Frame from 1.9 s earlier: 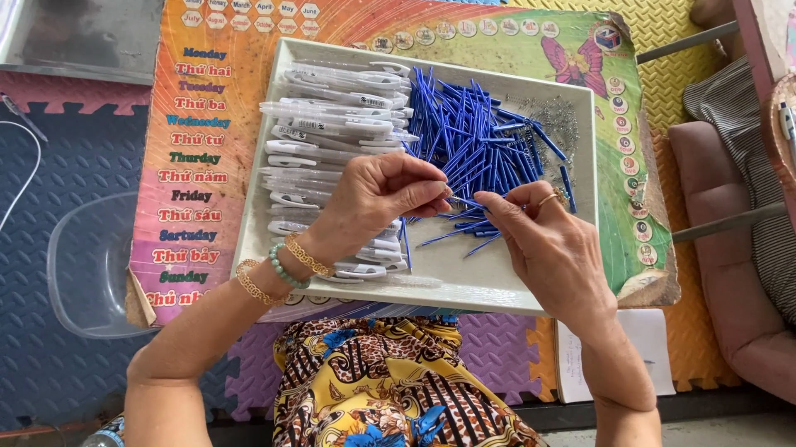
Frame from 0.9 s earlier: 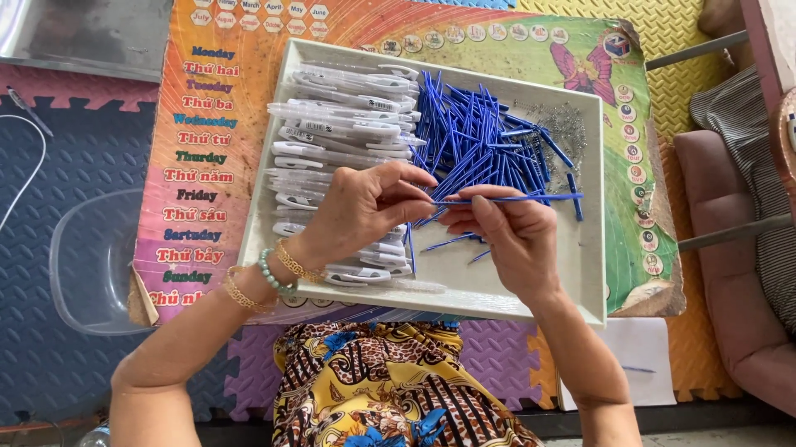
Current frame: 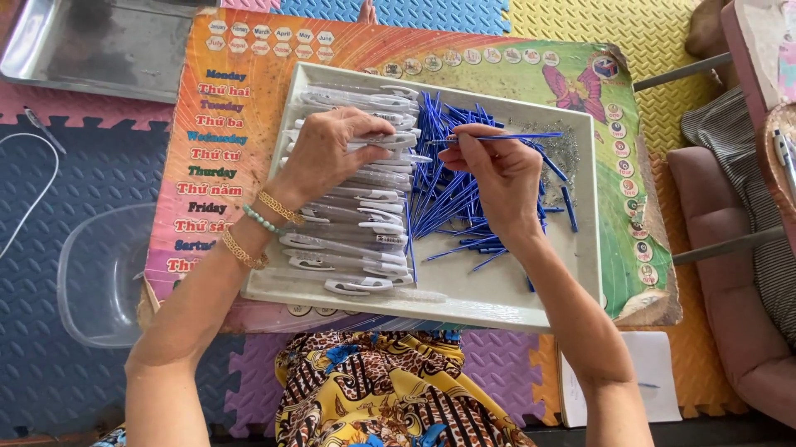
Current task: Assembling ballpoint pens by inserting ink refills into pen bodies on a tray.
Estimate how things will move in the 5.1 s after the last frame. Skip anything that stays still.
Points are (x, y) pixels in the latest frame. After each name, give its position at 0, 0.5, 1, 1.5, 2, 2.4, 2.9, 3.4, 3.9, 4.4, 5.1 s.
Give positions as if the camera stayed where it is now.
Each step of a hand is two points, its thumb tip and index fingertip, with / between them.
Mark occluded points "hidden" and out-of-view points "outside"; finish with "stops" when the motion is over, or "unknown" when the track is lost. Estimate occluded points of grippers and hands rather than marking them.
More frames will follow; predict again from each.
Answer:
white and clear pen barrel: (371, 142) (398, 156) (384, 148) (391, 146) (416, 180) (422, 188) (424, 191) (427, 192) (429, 186) (421, 186) (426, 190)
blue pen plunger: hidden hidden hidden (521, 217) (466, 183) (519, 161) (495, 171) (492, 176) (469, 175) (461, 174) (466, 177)
left hand: (390, 152)/(395, 132) (408, 163)/(418, 149) (390, 146)/(396, 123) (394, 162)/(404, 130) (438, 196)/(444, 183) (436, 203)/(443, 189) (434, 209)/(445, 176) (439, 210)/(449, 180) (435, 207)/(445, 181) stops
right hand: (464, 142)/(455, 131) (444, 153)/(439, 137) (539, 196)/(532, 180) (545, 229)/(546, 217) (484, 180)/(481, 171) (547, 159)/(541, 153) (508, 168)/(501, 161) (497, 175)/(499, 172) (478, 193)/(473, 165) (465, 198)/(464, 174) (468, 190)/(468, 165)

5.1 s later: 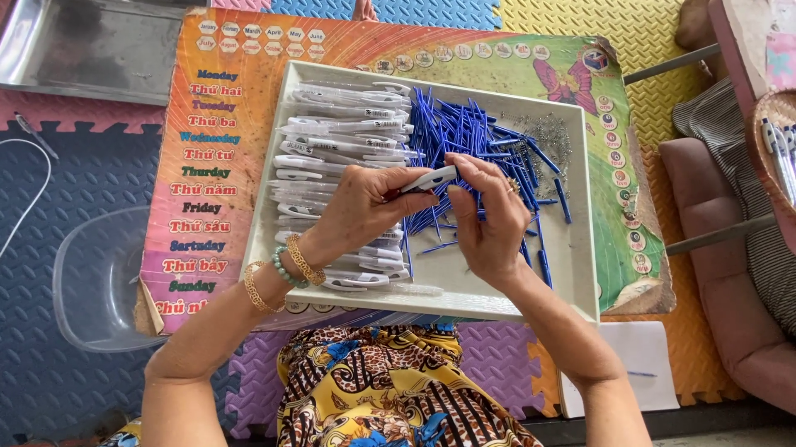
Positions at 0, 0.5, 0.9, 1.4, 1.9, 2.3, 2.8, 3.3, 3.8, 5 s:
white and clear pen barrel: (418, 184) (118, 117) (134, 250) hidden hidden hidden hidden hidden hidden hidden
blue pen plunger: (456, 170) (125, 83) hidden hidden hidden hidden hidden hidden hidden hidden
thin blue ink refill: hidden hidden hidden (540, 154) (543, 146) (547, 144) (549, 143) (536, 146) (504, 164) (497, 169)
left hand: (428, 198)/(437, 173) (132, 141)/(117, 111) (146, 241)/(135, 227) (163, 245)/(150, 241) (51, 172)/(48, 166) (244, 149)/(243, 118) (413, 163)/(423, 138) (436, 163)/(446, 148) (418, 152)/(431, 147) (349, 110)/(346, 86)
right hand: (459, 182)/(458, 157) (430, 197)/(436, 175) (476, 185)/(469, 170) (538, 182)/(543, 176) (544, 168)/(551, 167) (543, 168)/(552, 170) (532, 170)/(537, 161) (520, 153)/(506, 145) (499, 163)/(503, 160) (488, 170)/(494, 164)

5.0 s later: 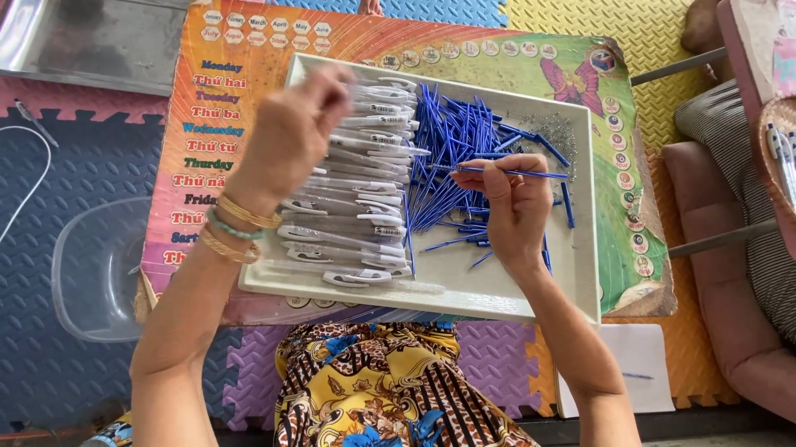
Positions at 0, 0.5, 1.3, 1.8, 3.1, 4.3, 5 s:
thin blue ink refill: (500, 171) (501, 180) (479, 176) hidden hidden hidden hidden
white and clear pen barrel: (352, 92) (361, 119) (405, 183) (424, 164) (423, 186) stops
blue pen plunger: hidden hidden hidden hidden (494, 158) (479, 164) (480, 160)
left hand: (352, 107)/(350, 83) (325, 92)/(314, 70) (405, 192)/(417, 175) (411, 179)/(426, 157) (415, 192)/(438, 167) (410, 189)/(436, 168) (407, 186)/(432, 165)
right hand: (491, 172)/(497, 166) (486, 180)/(500, 174) (461, 176)/(464, 170) (514, 205)/(514, 189) (508, 154)/(521, 146) (482, 163)/(472, 154) (485, 155)/(474, 158)

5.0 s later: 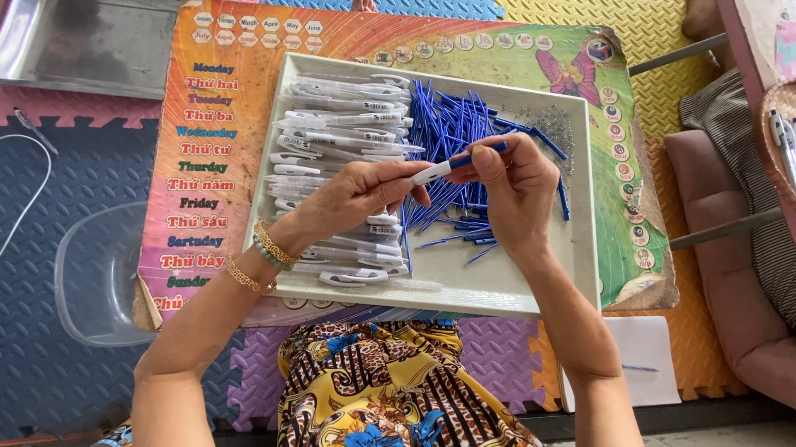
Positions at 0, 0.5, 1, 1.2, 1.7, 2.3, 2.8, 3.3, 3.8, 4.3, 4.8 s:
blue pen plunger: (478, 154) (472, 155) (476, 155) (478, 157) (484, 152) (472, 156) (465, 146) (452, 153) (459, 165) (460, 156) (468, 171)
left hand: (404, 182)/(430, 161) (404, 182)/(429, 163) (405, 181)/(431, 164) (405, 181)/(432, 164) (401, 180)/(428, 163) (402, 182)/(428, 166) (402, 173)/(429, 156) (400, 173)/(428, 156) (415, 196)/(439, 165) (415, 195)/(440, 163) (420, 200)/(446, 169)
right hand: (483, 148)/(472, 152) (472, 150)/(463, 156) (479, 150)/(471, 163) (485, 149)/(476, 162) (501, 142)/(489, 150) (476, 152)/(461, 152) (474, 164)/(482, 127) (459, 176)/(453, 144) (463, 164)/(458, 157) (466, 166)/(456, 152) (469, 165)/(463, 169)

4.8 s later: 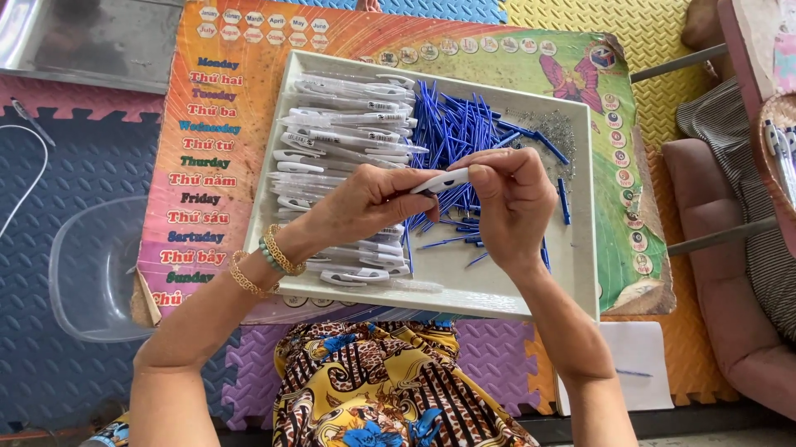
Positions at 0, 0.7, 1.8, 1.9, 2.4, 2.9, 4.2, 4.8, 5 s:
white and clear pen barrel: (430, 185) (421, 184) (419, 181) (420, 181) (426, 185) (427, 198) (414, 190) (409, 196) (401, 193)
blue pen plunger: (473, 173) (486, 159) (456, 168) (460, 166) (465, 174) (468, 188) (510, 159) (498, 167) (537, 150)
left hand: (424, 200)/(451, 170) (418, 199)/(444, 163) (416, 195)/(441, 156) (415, 196)/(441, 157) (418, 202)/(445, 166) (419, 212)/(449, 178) (412, 203)/(436, 176) (423, 207)/(445, 179) (416, 200)/(439, 172)
right hand: (474, 166)/(468, 171) (533, 137)/(517, 149) (467, 173)/(452, 161) (476, 166)/(459, 157) (466, 173)/(461, 169) (470, 183)/(463, 182) (579, 139)/(558, 152) (531, 157)/(526, 149) (578, 144)/(565, 138)

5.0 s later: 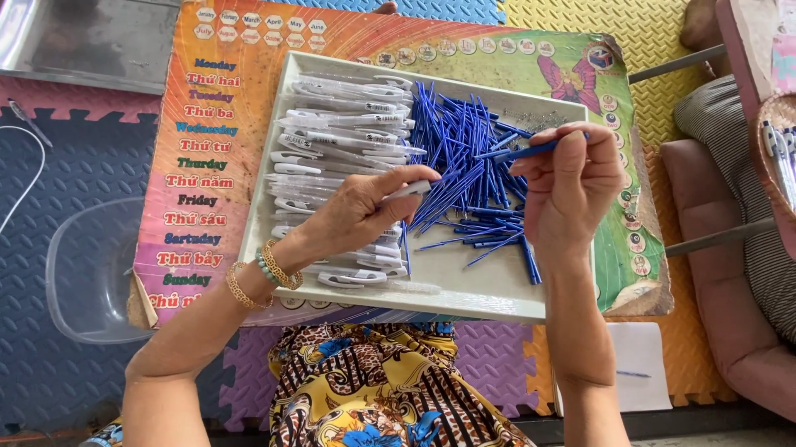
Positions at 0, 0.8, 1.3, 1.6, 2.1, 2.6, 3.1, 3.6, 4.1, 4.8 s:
white and clear pen barrel: (400, 192) (400, 184) (402, 186) (401, 186) (401, 191) (406, 187) (407, 182) (406, 171) (60, 127) hidden
blue pen plunger: (537, 149) (469, 169) (473, 170) (458, 177) (456, 178) (460, 165) (458, 166) (439, 156) (55, 86) hidden
thin blue ink refill: hidden hidden hidden hidden hidden hidden hidden hidden (420, 220) (477, 215)
left hand: (415, 200)/(438, 171) (411, 191)/(429, 156) (414, 193)/(436, 160) (416, 196)/(437, 160) (414, 199)/(435, 167) (417, 201)/(429, 169) (414, 196)/(420, 172) (413, 188)/(418, 163) (76, 150)/(70, 125) (129, 228)/(106, 214)
right hand: (578, 143)/(565, 137) (517, 156)/(513, 161) (516, 151)/(511, 149) (483, 157)/(489, 159) (468, 161)/(480, 157) (482, 157)/(475, 143) (468, 165)/(468, 148) (445, 181)/(436, 143) (422, 224)/(423, 214) (497, 220)/(491, 209)

